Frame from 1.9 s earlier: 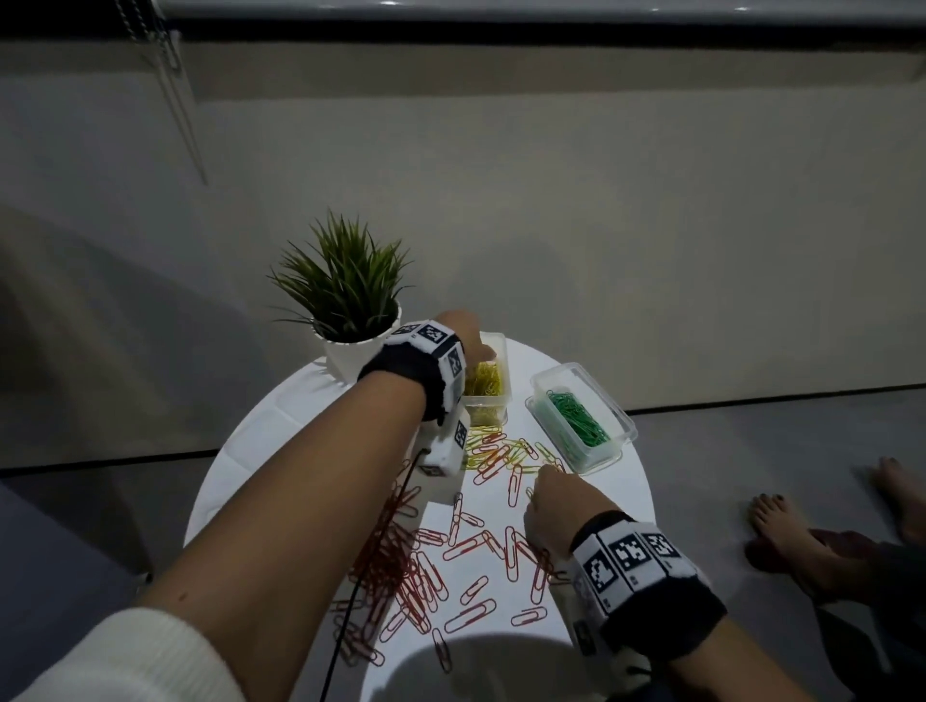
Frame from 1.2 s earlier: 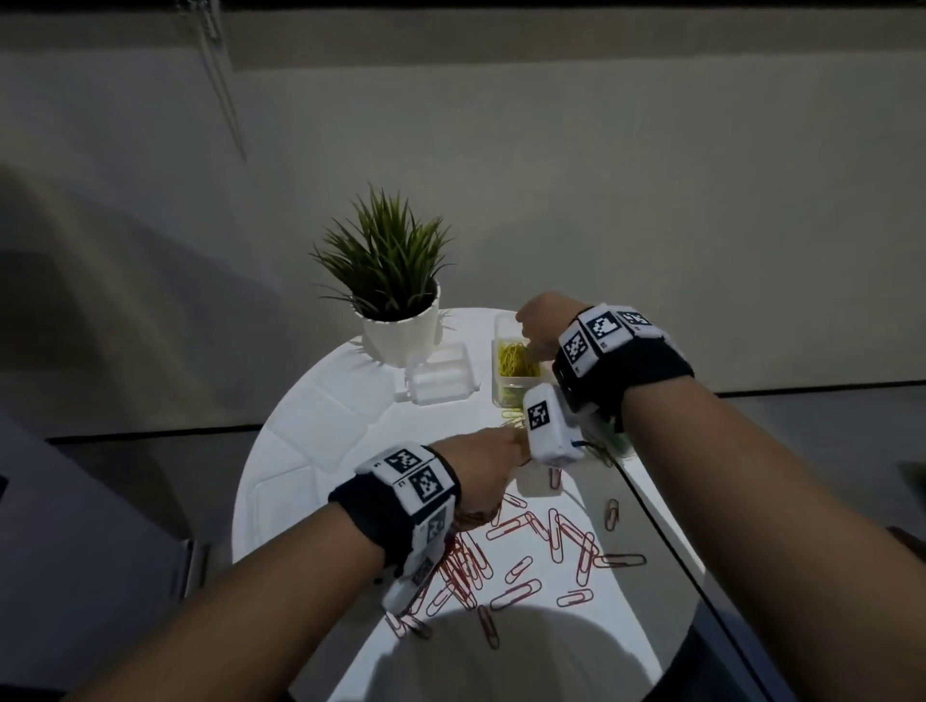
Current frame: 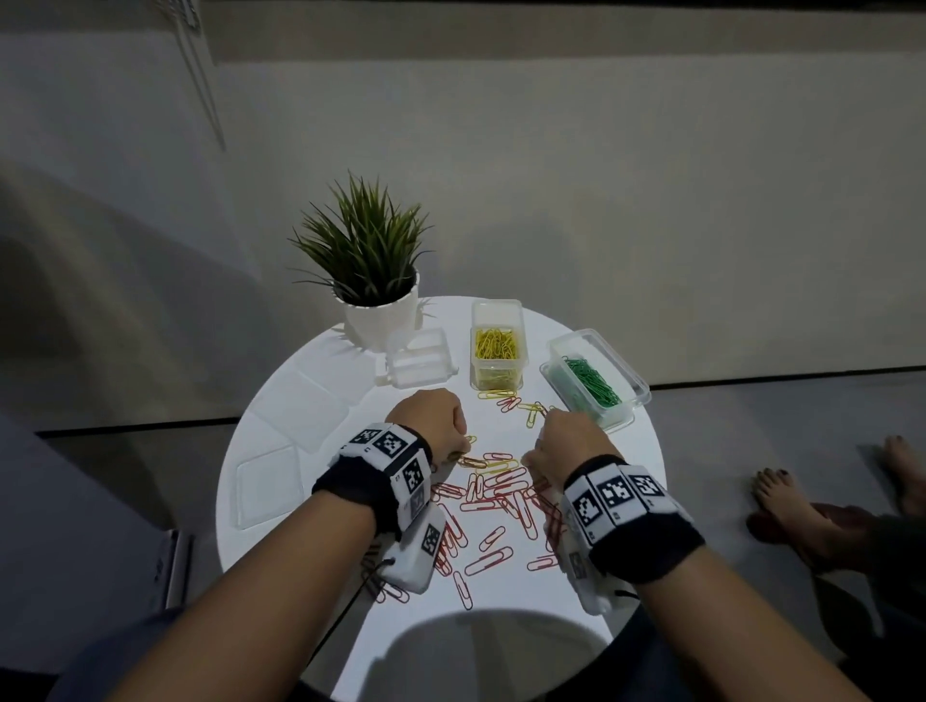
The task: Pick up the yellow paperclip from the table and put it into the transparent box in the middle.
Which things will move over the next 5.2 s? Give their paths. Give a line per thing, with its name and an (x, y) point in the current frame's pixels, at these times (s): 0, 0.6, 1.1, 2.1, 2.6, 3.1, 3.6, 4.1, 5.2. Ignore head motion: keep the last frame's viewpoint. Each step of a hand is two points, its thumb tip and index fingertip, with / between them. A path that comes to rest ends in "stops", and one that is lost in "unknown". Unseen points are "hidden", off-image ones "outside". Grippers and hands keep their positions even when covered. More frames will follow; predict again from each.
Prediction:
small bunch of yellow paperclips: hidden hidden hidden hidden hidden hidden hidden (485, 421) (438, 399)
small bunch of yellow paperclips: hidden (533, 414) hidden hidden (540, 442) (537, 447) (534, 453) (532, 458) hidden
left hand: (470, 442)/(463, 433) (440, 392)/(457, 391) (460, 447)/(460, 433) (467, 413)/(469, 426) (484, 458)/(479, 447) (459, 414)/(458, 427) (494, 400)/(495, 395) (484, 423)/(483, 402) (447, 377)/(449, 390)
right hand: (528, 450)/(545, 437) (535, 448)/(533, 444) (544, 415)/(533, 431) (503, 447)/(500, 451) (533, 430)/(534, 438) (546, 432)/(525, 394) (536, 451)/(527, 450) (531, 459)/(535, 446) (562, 429)/(543, 434)

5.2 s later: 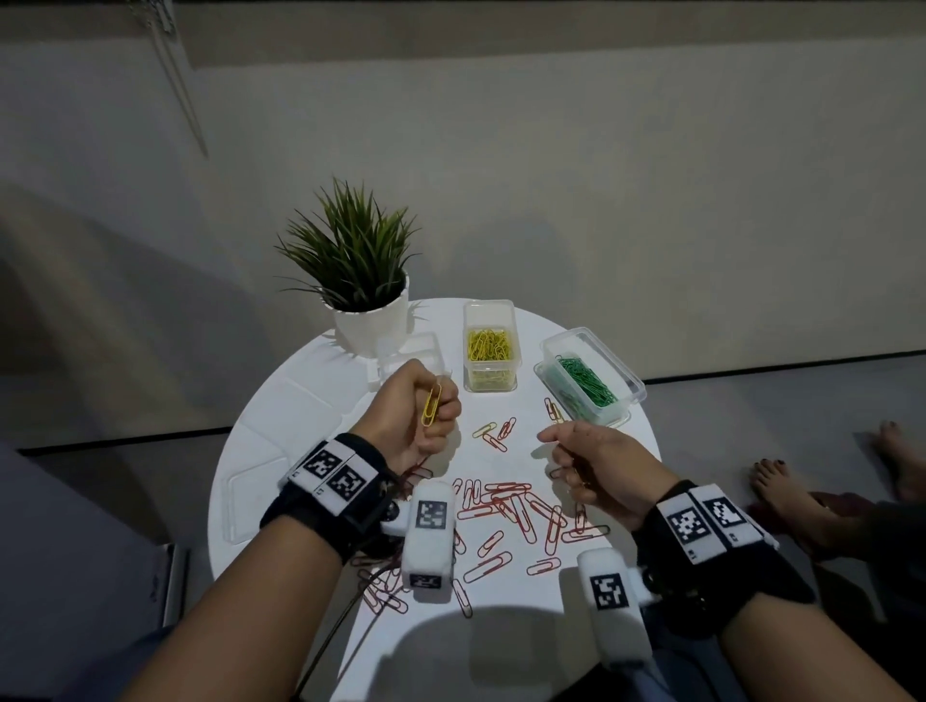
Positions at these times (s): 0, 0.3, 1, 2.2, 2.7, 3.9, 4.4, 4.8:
small bunch of yellow paperclips: (431, 404) (487, 426) hidden hidden hidden hidden hidden hidden
left hand: (440, 381)/(441, 395) (478, 396)/(495, 415) (480, 430)/(471, 435) (517, 477)/(513, 474) (495, 435)/(489, 429) (536, 447)/(533, 447) unknown
right hand: (558, 430)/(538, 436) (578, 473)/(572, 436) (557, 434)/(555, 428) (555, 431)/(563, 438) (485, 332)/(494, 337) (571, 444)/(556, 424) unknown

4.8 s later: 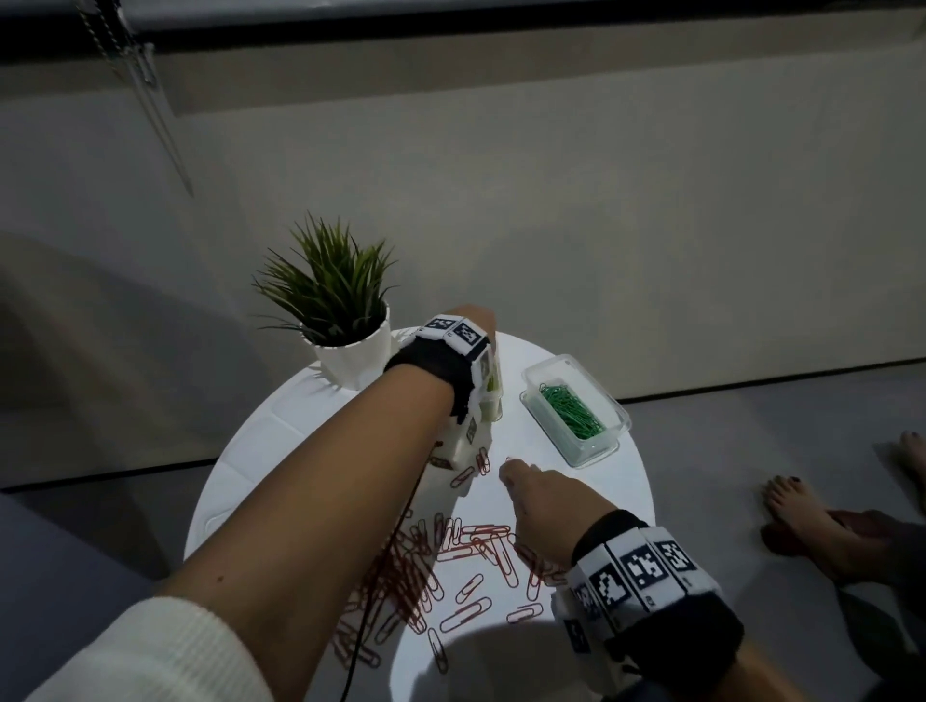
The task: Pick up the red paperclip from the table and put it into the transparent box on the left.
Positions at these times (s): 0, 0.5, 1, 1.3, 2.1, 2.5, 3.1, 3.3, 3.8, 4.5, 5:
small square transparent box: (391, 396) (391, 396) (391, 396) (391, 396) (391, 396) (391, 396) (391, 396) (391, 396) (393, 420) (374, 469) (379, 457)
bunch of red paperclips: (420, 567) (420, 567) (407, 560) (420, 558) (394, 552) (415, 529) (486, 496) (485, 505) (495, 501) (380, 455) (390, 452)
left hand: (480, 348)/(470, 340) (380, 578)/(367, 492) (365, 620)/(359, 546) (348, 538)/(362, 464) (378, 630)/(380, 530) (410, 572)/(413, 559) (474, 525)/(486, 485) (468, 489)/(467, 451) (382, 440)/(378, 435) (391, 483)/(364, 402) (380, 491)/(372, 404)

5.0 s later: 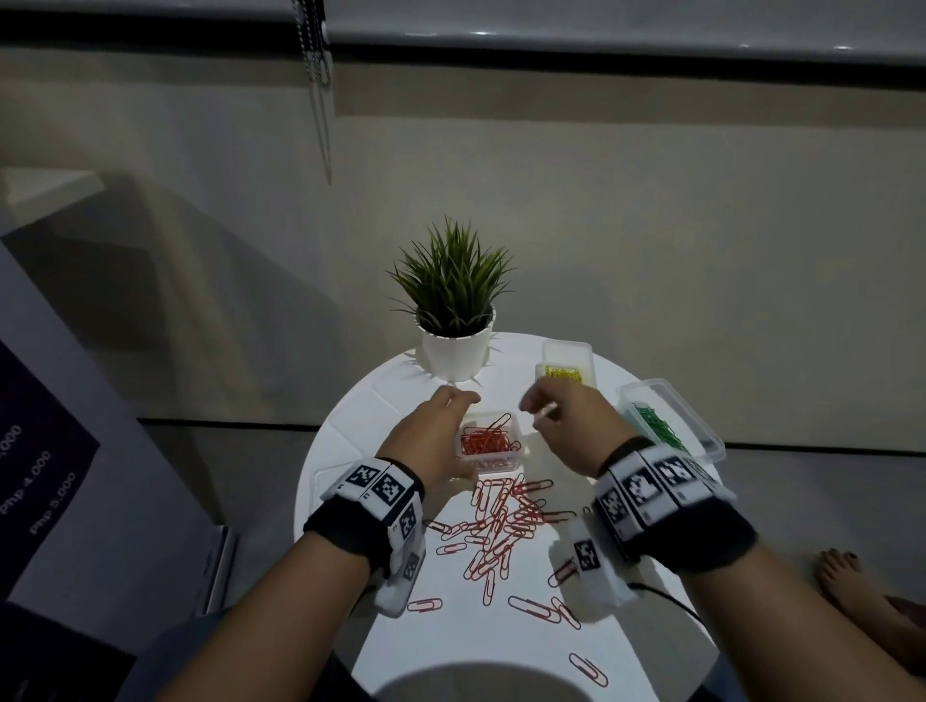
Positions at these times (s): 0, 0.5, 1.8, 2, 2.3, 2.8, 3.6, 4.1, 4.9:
bunch of red paperclips: (501, 524) (501, 524) (499, 536) (497, 529) (507, 517) (504, 411) (489, 434) stops
left hand: (476, 474)/(476, 394) (443, 476)/(435, 439) (480, 588)/(464, 536) (503, 558)/(502, 529) (501, 532)/(510, 531) (483, 421)/(503, 417) (478, 419)/(490, 398) (459, 421)/(483, 414) (437, 435)/(454, 428)
right hand: (537, 419)/(519, 409) (523, 540)/(511, 507) (512, 587)/(541, 507) (506, 545)/(508, 503) (513, 531)/(508, 514) (505, 419)/(501, 411) (516, 409)/(498, 400) (515, 451)/(490, 424) (516, 542)/(485, 494)

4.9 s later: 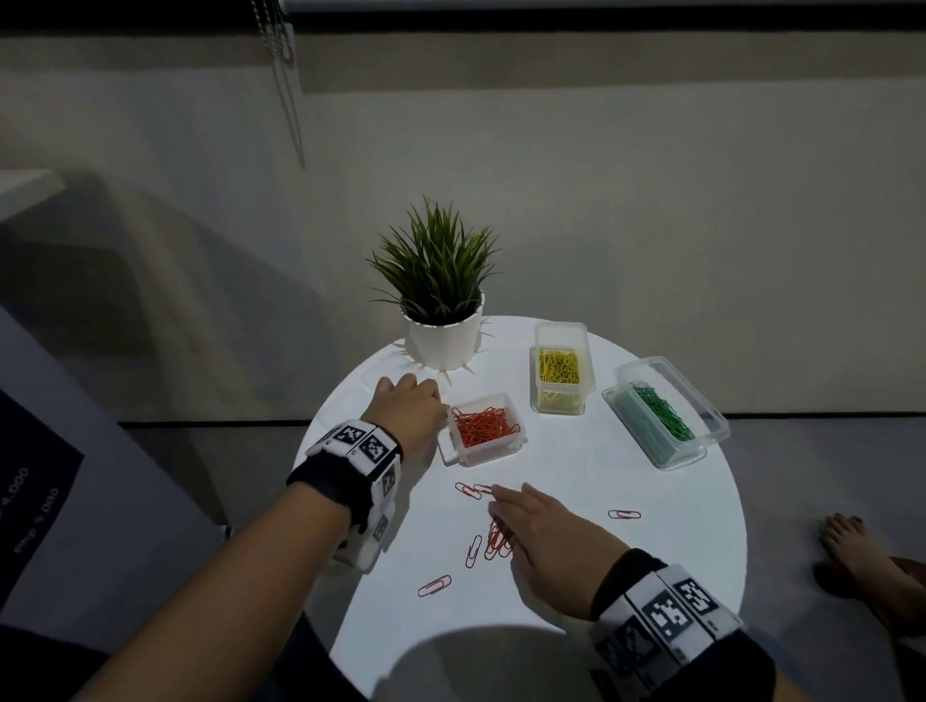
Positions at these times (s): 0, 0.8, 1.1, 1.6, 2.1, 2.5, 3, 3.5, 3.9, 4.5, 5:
left hand: (430, 428)/(447, 418) (445, 573)/(445, 558) (446, 569)/(440, 565) (483, 429)/(485, 422) (461, 552)/(467, 529) (469, 549)/(471, 549) (454, 499)/(468, 498) (448, 511)/(452, 513) (438, 529)/(446, 536) (480, 424)/(484, 403) (364, 536)/(332, 457)
right hand: (514, 535)/(481, 487) (510, 552)/(507, 498) (508, 533)/(504, 518) (521, 510)/(516, 514) (483, 431)/(481, 407) (540, 534)/(531, 517) (551, 550)/(543, 553) (535, 553)/(524, 548) (495, 514)/(491, 500) (510, 514)/(501, 521) (484, 408)/(472, 389)

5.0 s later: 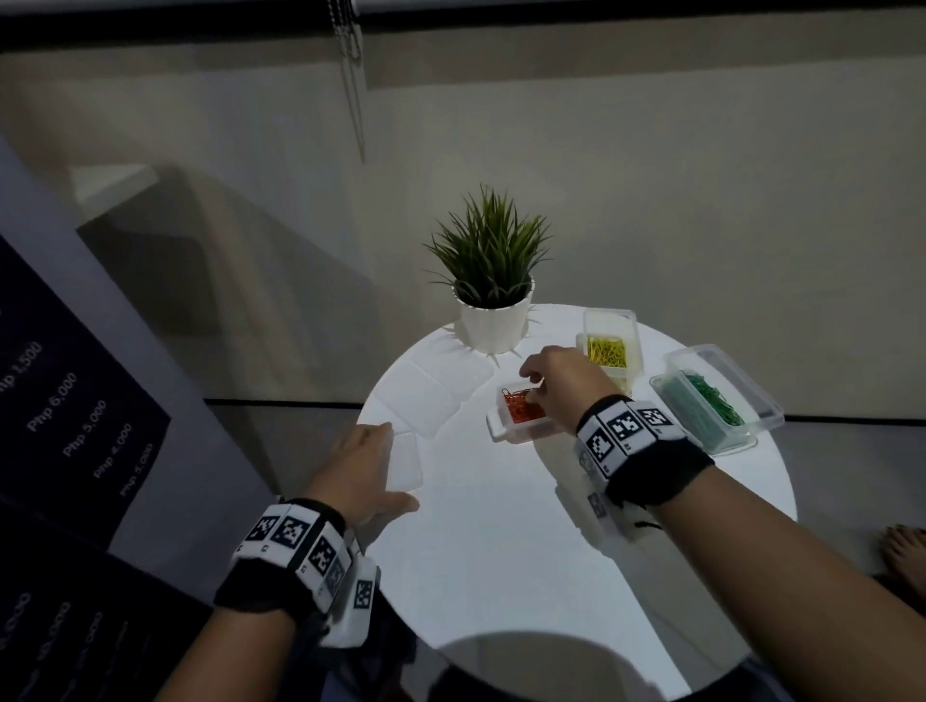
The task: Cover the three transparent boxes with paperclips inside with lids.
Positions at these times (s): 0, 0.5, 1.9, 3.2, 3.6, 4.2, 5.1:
small square transparent box: (522, 411) (534, 439) (547, 441) (549, 438) (527, 378) (538, 363) (538, 363)
small square transparent lid: (401, 462) (432, 455) (547, 425) (548, 427) (527, 368) (538, 353) (538, 353)
rectangular transparent lid: (417, 400) (417, 400) (417, 400) (417, 400) (416, 391) (440, 441) (557, 426)
transparent box of yellow paperclips: (609, 350) (609, 350) (609, 350) (609, 350) (609, 350) (609, 349) (556, 465)
bunch of red paperclips: (522, 407) (535, 436) (545, 434) (547, 433) (524, 374) (537, 360) (537, 360)
left hand: (418, 501)/(389, 428) (463, 495)/(433, 410) (530, 455)/(516, 407) (530, 429)/(513, 441) (427, 447)/(431, 402) (397, 454)/(438, 392) (514, 396)/(525, 427)
right hand: (534, 387)/(521, 369) (544, 451)/(533, 401) (553, 414)/(551, 395) (551, 464)/(574, 408) (553, 397)/(548, 361) (614, 376)/(610, 361) (601, 390)/(601, 381)

